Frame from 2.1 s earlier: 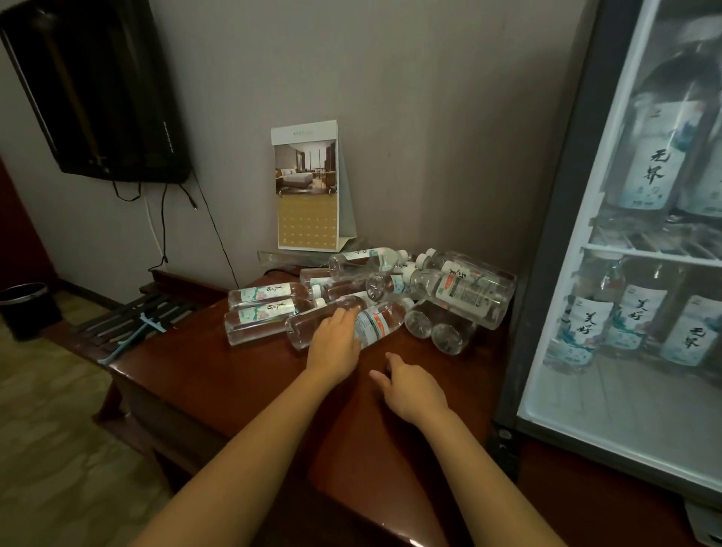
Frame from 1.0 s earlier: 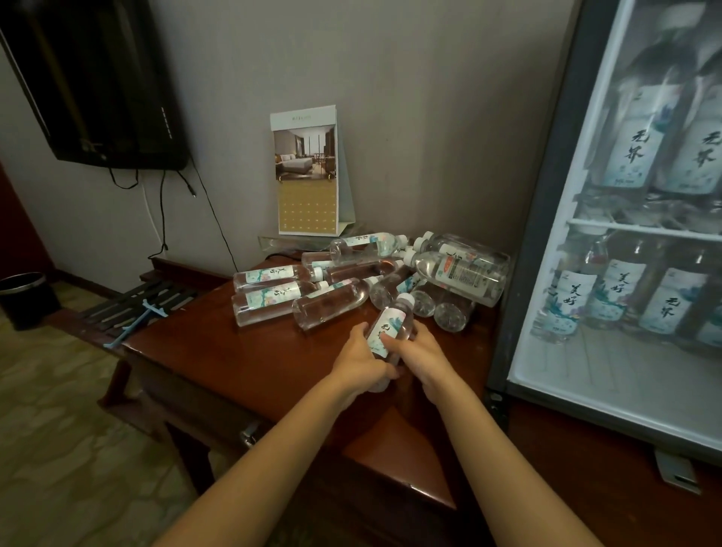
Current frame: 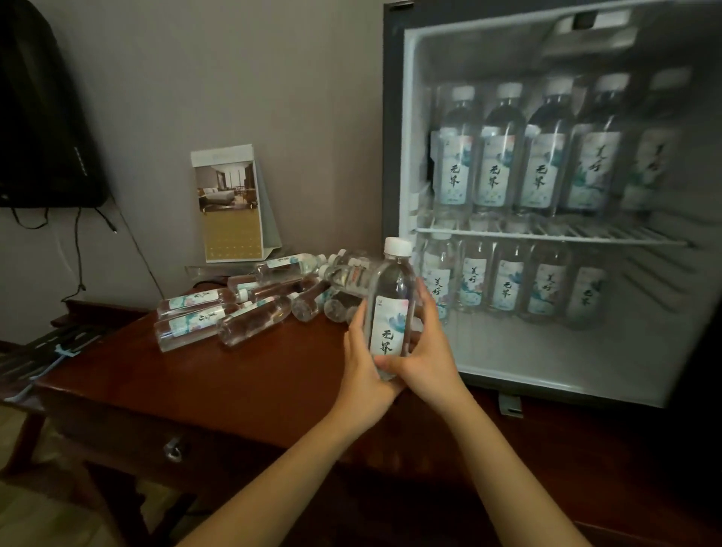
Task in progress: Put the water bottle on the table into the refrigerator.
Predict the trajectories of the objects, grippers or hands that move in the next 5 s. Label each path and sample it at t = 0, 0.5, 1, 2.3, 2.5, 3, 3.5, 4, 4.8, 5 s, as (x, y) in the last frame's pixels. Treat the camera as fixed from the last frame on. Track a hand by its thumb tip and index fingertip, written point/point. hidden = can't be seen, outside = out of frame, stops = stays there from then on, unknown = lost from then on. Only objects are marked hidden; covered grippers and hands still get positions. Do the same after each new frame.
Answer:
clear water bottle with white cap: (390, 316) (489, 304) (483, 296) (474, 286) stops
clear water bottle with white cap: (257, 318) (257, 318) (257, 318) (257, 318) (257, 318) (257, 318) (257, 318) (268, 321) (283, 343) (300, 348)
left hand: (415, 368)/(368, 299) (497, 349)/(467, 281) (467, 325)/(462, 286) (397, 346)/(416, 338) (355, 346)/(376, 337) (252, 356)/(267, 340) (235, 328)/(224, 304) (265, 333)/(244, 321) (280, 379)/(266, 356) (315, 399)/(305, 361)
right hand: (377, 364)/(410, 280) (469, 345)/(507, 273) (473, 321)/(491, 278) (434, 287)/(441, 280) (372, 292)/(371, 295) (283, 341)/(281, 333) (260, 360)/(268, 348) (269, 350)/(270, 339) (276, 343)/(304, 306) (280, 339)/(307, 294)

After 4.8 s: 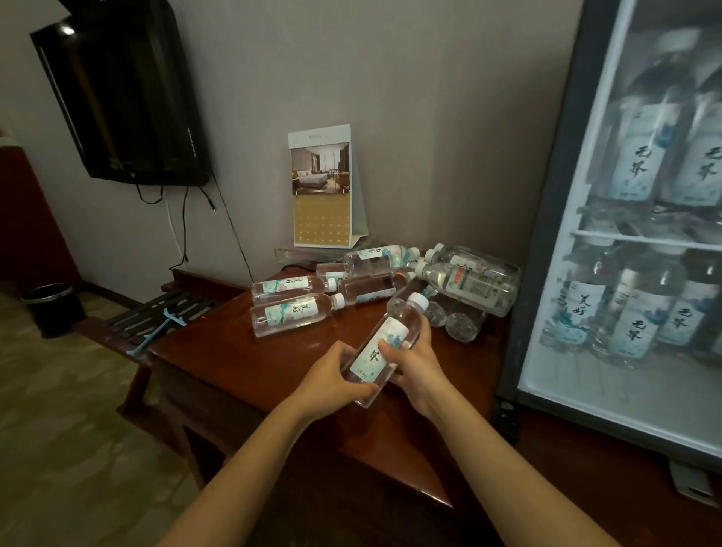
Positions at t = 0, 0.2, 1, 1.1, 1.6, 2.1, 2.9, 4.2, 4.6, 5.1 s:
clear water bottle with white cap: (382, 348) (407, 361) outside outside (718, 333) (697, 320) stops
clear water bottle with white cap: (292, 314) (292, 314) (292, 314) (292, 314) (292, 314) (292, 314) (292, 314) (304, 318) (328, 342) (360, 349)
left hand: (379, 389)/(364, 360) (423, 424)/(409, 374) outside/(707, 374) outside (698, 380)/(684, 338) (667, 378)/(664, 329) (490, 370)/(518, 365) (311, 328)/(282, 316) (326, 353)/(303, 329) (386, 379)/(356, 350)
right hand: (376, 348)/(406, 309) (389, 349)/(418, 298) (706, 378)/outside outside (706, 339)/outside (678, 356)/(715, 318) (540, 334)/(539, 338) (335, 338)/(347, 330) (329, 343)/(347, 357) (361, 347)/(361, 303)

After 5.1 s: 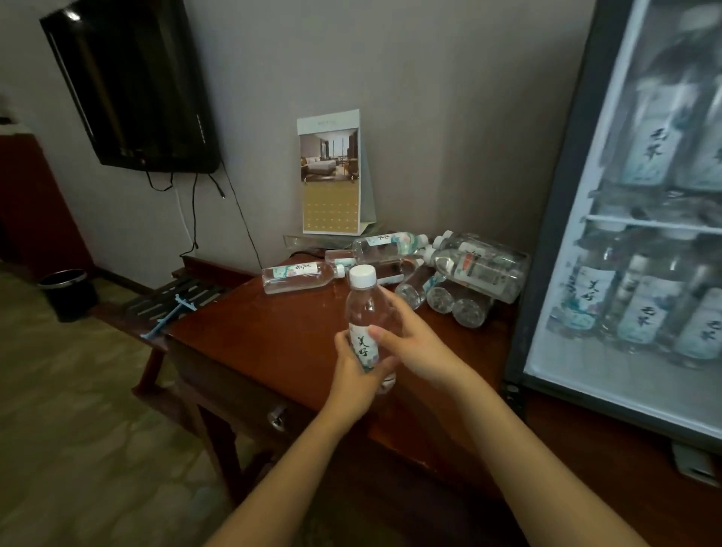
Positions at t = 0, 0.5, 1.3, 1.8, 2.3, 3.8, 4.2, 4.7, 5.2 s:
clear water bottle with white cap: (369, 333) (457, 360) outside outside outside hidden hidden hidden hidden
clear water bottle with white cap: (298, 275) (298, 275) (298, 275) (298, 275) (298, 275) (298, 275) (302, 277) (302, 289) (346, 317)
left hand: (394, 360)/(365, 333) (496, 418)/(465, 350) outside outside outside (321, 306)/(327, 289) (299, 289)/(281, 256) (312, 297)/(285, 288) (350, 337)/(322, 320)
right hand: (370, 329)/(370, 287) (476, 378)/(477, 328) outside outside outside (370, 309)/(365, 300) (346, 305)/(350, 299) (350, 310)/(350, 305) (340, 336)/(346, 319)

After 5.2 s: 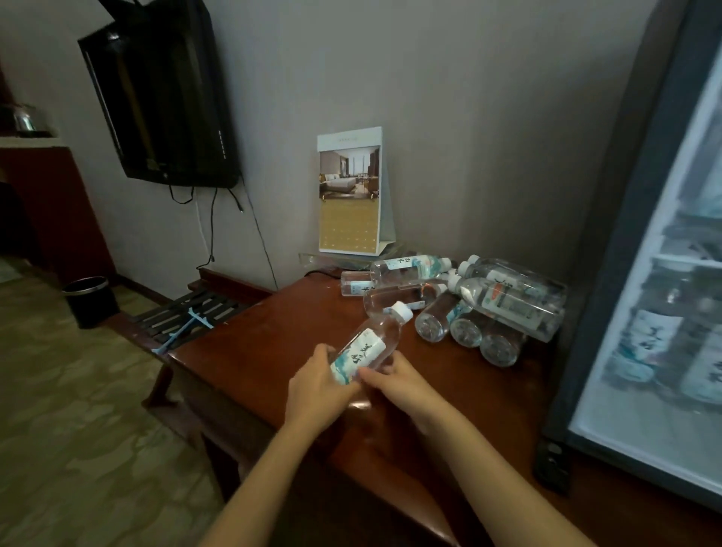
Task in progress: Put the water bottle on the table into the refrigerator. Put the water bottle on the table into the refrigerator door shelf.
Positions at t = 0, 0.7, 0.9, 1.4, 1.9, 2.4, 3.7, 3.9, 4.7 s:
clear water bottle with white cap: (362, 350) outside outside outside outside outside stops
clear water bottle with white cap: (509, 305) (509, 305) (509, 305) (509, 305) (509, 305) (509, 305) (499, 304) (489, 307) (466, 330)
left hand: (366, 375)/(336, 353) outside outside outside outside outside (432, 337)/(436, 314) (446, 326)/(448, 320) (487, 343)/(479, 323)
right hand: (356, 374)/(362, 354) outside outside outside outside outside (466, 316)/(510, 277) (464, 321)/(491, 282) (458, 363)/(487, 337)

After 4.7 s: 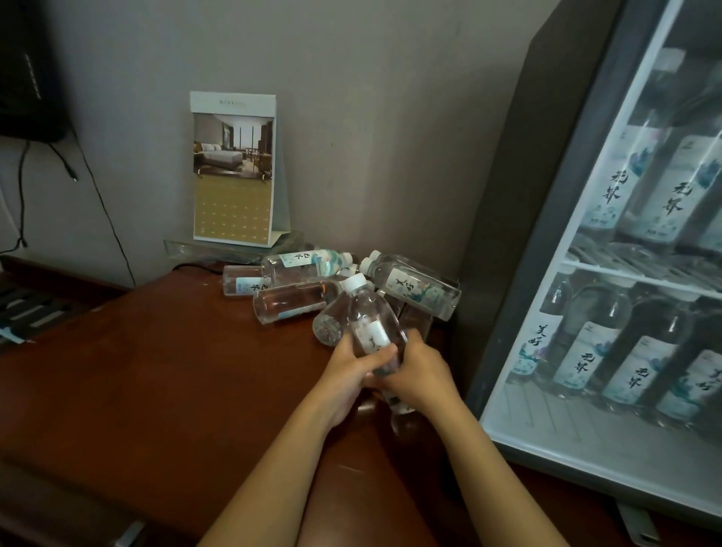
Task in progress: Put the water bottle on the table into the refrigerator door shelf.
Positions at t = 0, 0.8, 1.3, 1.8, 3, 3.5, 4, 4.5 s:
clear water bottle with white cap: (376, 336) (582, 443) hidden hidden hidden hidden hidden hidden
left hand: (397, 349)/(388, 326) (591, 418)/(584, 381) unknown
right hand: (366, 372)/(394, 340) (491, 470)/(499, 416) unknown

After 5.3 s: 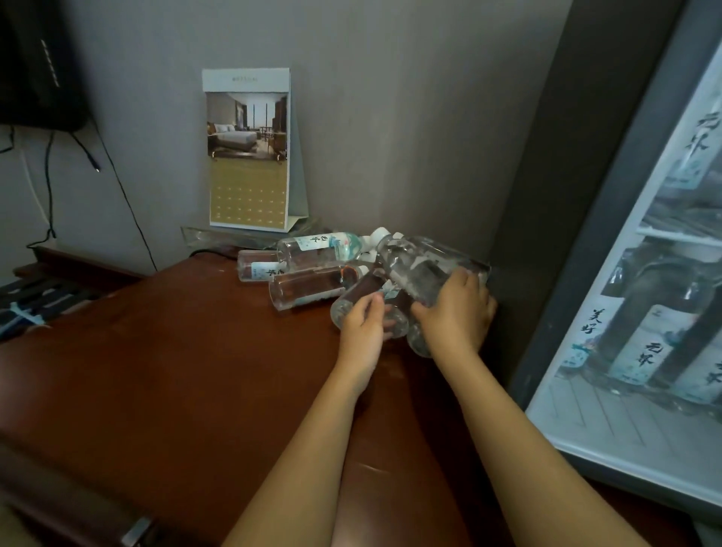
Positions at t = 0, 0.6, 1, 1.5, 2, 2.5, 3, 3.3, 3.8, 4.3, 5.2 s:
clear water bottle with white cap: (426, 274) (435, 347) (458, 413) outside outside hidden hidden hidden hidden hidden hidden
left hand: (379, 293)/(393, 290) (450, 359)/(448, 321) (465, 423)/(463, 364) outside/(671, 539) outside unknown
right hand: (418, 299)/(455, 270) (392, 383)/(421, 331) (395, 438)/(427, 382) outside/(569, 544) outside unknown

